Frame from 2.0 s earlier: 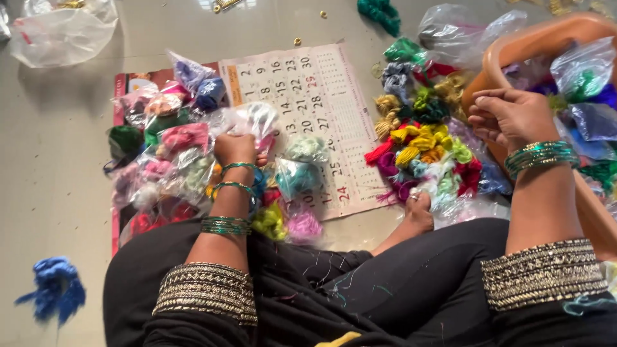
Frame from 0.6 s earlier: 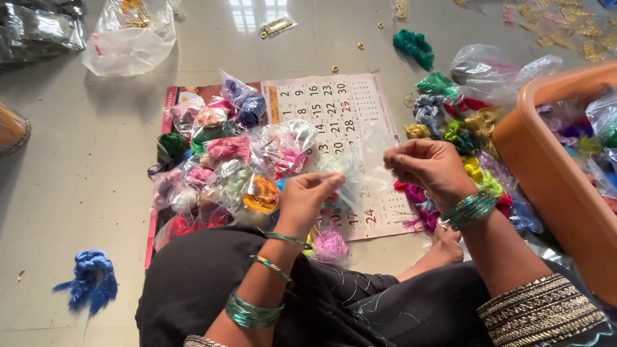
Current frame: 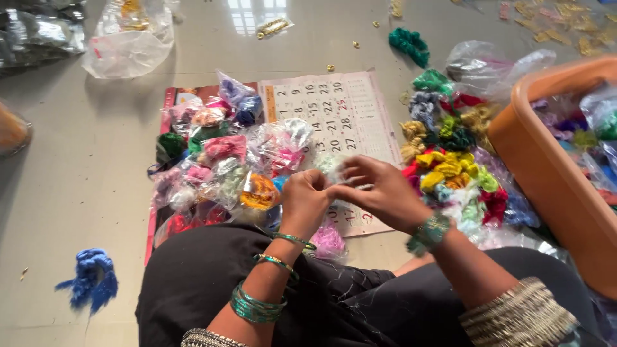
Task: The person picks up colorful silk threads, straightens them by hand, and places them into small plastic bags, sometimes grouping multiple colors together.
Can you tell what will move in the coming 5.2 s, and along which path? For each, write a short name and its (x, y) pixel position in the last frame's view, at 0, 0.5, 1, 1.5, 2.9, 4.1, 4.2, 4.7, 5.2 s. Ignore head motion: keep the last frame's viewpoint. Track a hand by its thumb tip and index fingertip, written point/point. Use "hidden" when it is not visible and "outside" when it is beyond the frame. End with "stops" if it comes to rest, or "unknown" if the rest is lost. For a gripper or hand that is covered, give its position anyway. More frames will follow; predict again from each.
yellow silk thread bundle: (442, 166) (442, 166) (442, 166) (442, 166) (437, 167) (380, 185) (394, 161) (366, 167) (348, 169)
small clear plastic bag: (333, 174) (330, 184) (320, 192) (323, 199) (328, 170) (321, 168) (321, 169) (332, 174) (340, 181)
left hand: (341, 188)/(324, 195) (316, 172)/(310, 174) (312, 178)/(302, 184) (305, 190)/(298, 189) (345, 180)/(319, 147) (344, 182)/(308, 141) (341, 183)/(308, 140) (340, 190)/(325, 149) (354, 196)/(337, 155)
right hand: (338, 191)/(341, 180) (349, 177)/(348, 161) (330, 218)/(330, 213) (318, 237)/(320, 235) (447, 160)/(451, 154) (382, 190)/(380, 175) (397, 158)/(400, 137) (375, 164)/(368, 155) (364, 166)/(356, 160)

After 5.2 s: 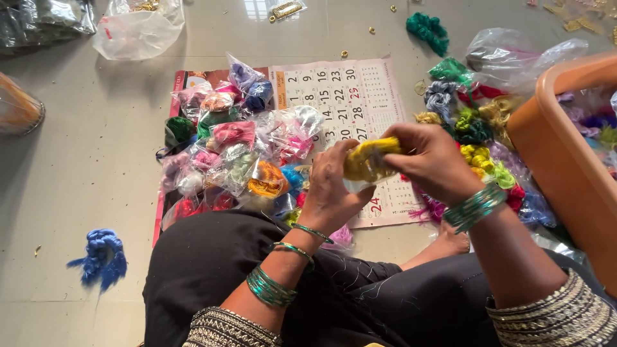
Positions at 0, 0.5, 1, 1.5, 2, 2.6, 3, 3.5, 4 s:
yellow silk thread bundle: (369, 159) (357, 176) (361, 172) (332, 93) (284, 111) stops
small clear plastic bag: (360, 172) (359, 171) (357, 174) (330, 92) (285, 110) stops
small clear plastic bag: hidden hidden hidden hidden hidden (345, 222) (364, 196) (361, 186) (362, 183)
left hand: (372, 187)/(357, 144) (369, 184)/(355, 145) (366, 192)/(362, 159) (318, 110)/(316, 104) (290, 118)/(289, 126) (341, 194)/(349, 184) (349, 180)/(356, 186) (360, 185)/(345, 190) (363, 181)/(345, 187)
right hand: (384, 158)/(376, 151) (359, 195)/(351, 187) (367, 192)/(360, 188) (436, 131)/(426, 121) (355, 236)/(360, 231) (367, 239)/(374, 237) (402, 182)/(394, 183) (389, 176)/(376, 159) (380, 168)/(395, 167)

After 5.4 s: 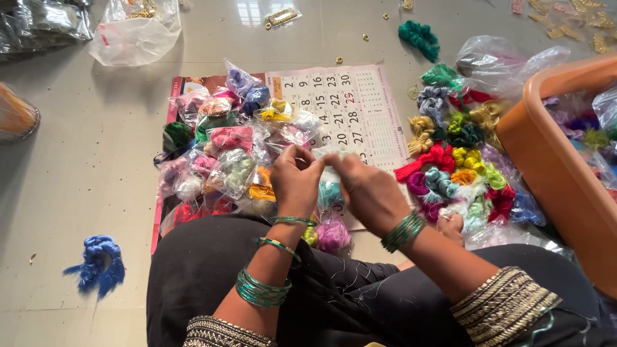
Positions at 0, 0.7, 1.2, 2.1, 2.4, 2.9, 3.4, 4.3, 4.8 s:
red silk thread bundle: (428, 161) (428, 161) (428, 161) (428, 161) (365, 170) (348, 148) (347, 173) (343, 176) (350, 176)
small clear plastic bag: (328, 169) (348, 169) (347, 174) (313, 147) (327, 149) (337, 172) (339, 170) (342, 177) (349, 180)
left hand: (319, 161)/(312, 164) (334, 175)/(335, 164) (319, 170)/(327, 166) (297, 161)/(299, 138) (307, 159)/(307, 140) (318, 167)/(332, 146) (334, 178)/(339, 160) (337, 187)/(346, 167) (341, 186)/(357, 167)
right hand: (343, 178)/(334, 161) (342, 187)/(350, 176) (468, 133)/(460, 133) (401, 146)/(408, 128) (365, 186)/(370, 166) (404, 152)/(354, 142) (343, 189)/(344, 179) (341, 180)/(339, 173) (353, 199)/(350, 196)

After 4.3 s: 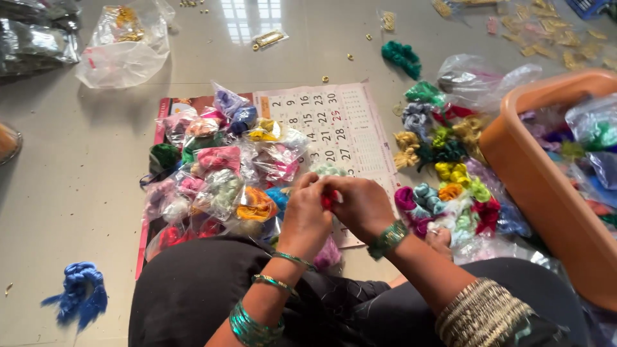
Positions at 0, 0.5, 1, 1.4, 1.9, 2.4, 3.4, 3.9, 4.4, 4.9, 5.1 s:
red silk thread bundle: (329, 198) (336, 196) (368, 118) (323, 149) (315, 155) stops
small clear plastic bag: (329, 196) (336, 198) (369, 114) (323, 147) (317, 153) stops
small clear plastic bag: hidden hidden hidden hidden hidden hidden (365, 190) (360, 177) (347, 196) (357, 174) (362, 185)
left hand: (324, 205)/(332, 185) (329, 204)/(343, 185) (289, 166)/(292, 149) (291, 168)/(295, 157) (287, 169)/(291, 158) (282, 175)/(288, 165) (353, 205)/(357, 212) (324, 169)/(327, 171) (340, 183)/(329, 184) (330, 176)/(332, 172) (338, 179)/(342, 178)
right hand: (328, 198)/(326, 191) (341, 216)/(338, 213) (352, 125)/(354, 130) (304, 165)/(310, 162) (362, 258)/(363, 257) (349, 257)/(358, 253) (386, 172)/(383, 166) (399, 167)/(390, 167) (359, 199)/(354, 178) (386, 175)/(387, 166) (380, 165)/(388, 154)

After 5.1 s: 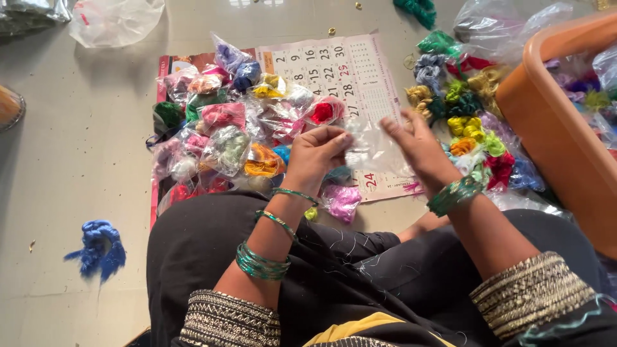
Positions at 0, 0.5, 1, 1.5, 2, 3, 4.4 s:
pale teal silk thread bundle: (436, 157) (436, 157) (436, 157) (436, 157) (436, 157) (439, 154) (356, 170)
small clear plastic bag: (368, 143) (357, 143) (372, 146) (350, 148) (358, 144) (345, 138) (336, 155)
left hand: (345, 136)/(349, 136) (321, 137)/(326, 139) (388, 169)/(357, 131) (350, 156)/(337, 140) (345, 157)/(348, 159) (326, 147)/(332, 123) (354, 163)/(357, 137)
right hand: (387, 122)/(395, 112) (404, 133)/(402, 123) (379, 142)/(391, 132) (361, 151)/(368, 139) (375, 144)/(367, 128) (438, 160)/(434, 142) (363, 147)/(351, 151)

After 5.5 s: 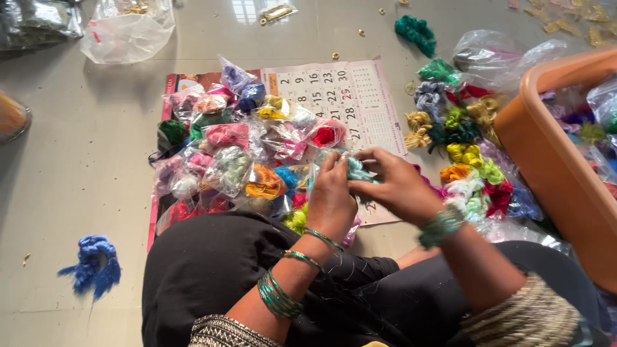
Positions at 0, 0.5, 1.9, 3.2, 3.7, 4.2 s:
small clear plastic bag: (345, 172) (356, 172) (356, 167) (364, 164) stops
left hand: (344, 185)/(347, 160) (349, 188)/(357, 162) (320, 177)/(331, 157) (343, 233)/(340, 226) (343, 234)/(338, 232) (339, 230)/(339, 225)
right hand: (356, 180)/(364, 158) (361, 180)/(367, 172) (395, 176)/(394, 164) (437, 181)/(432, 169) (429, 193)/(424, 186) (427, 192)/(420, 186)

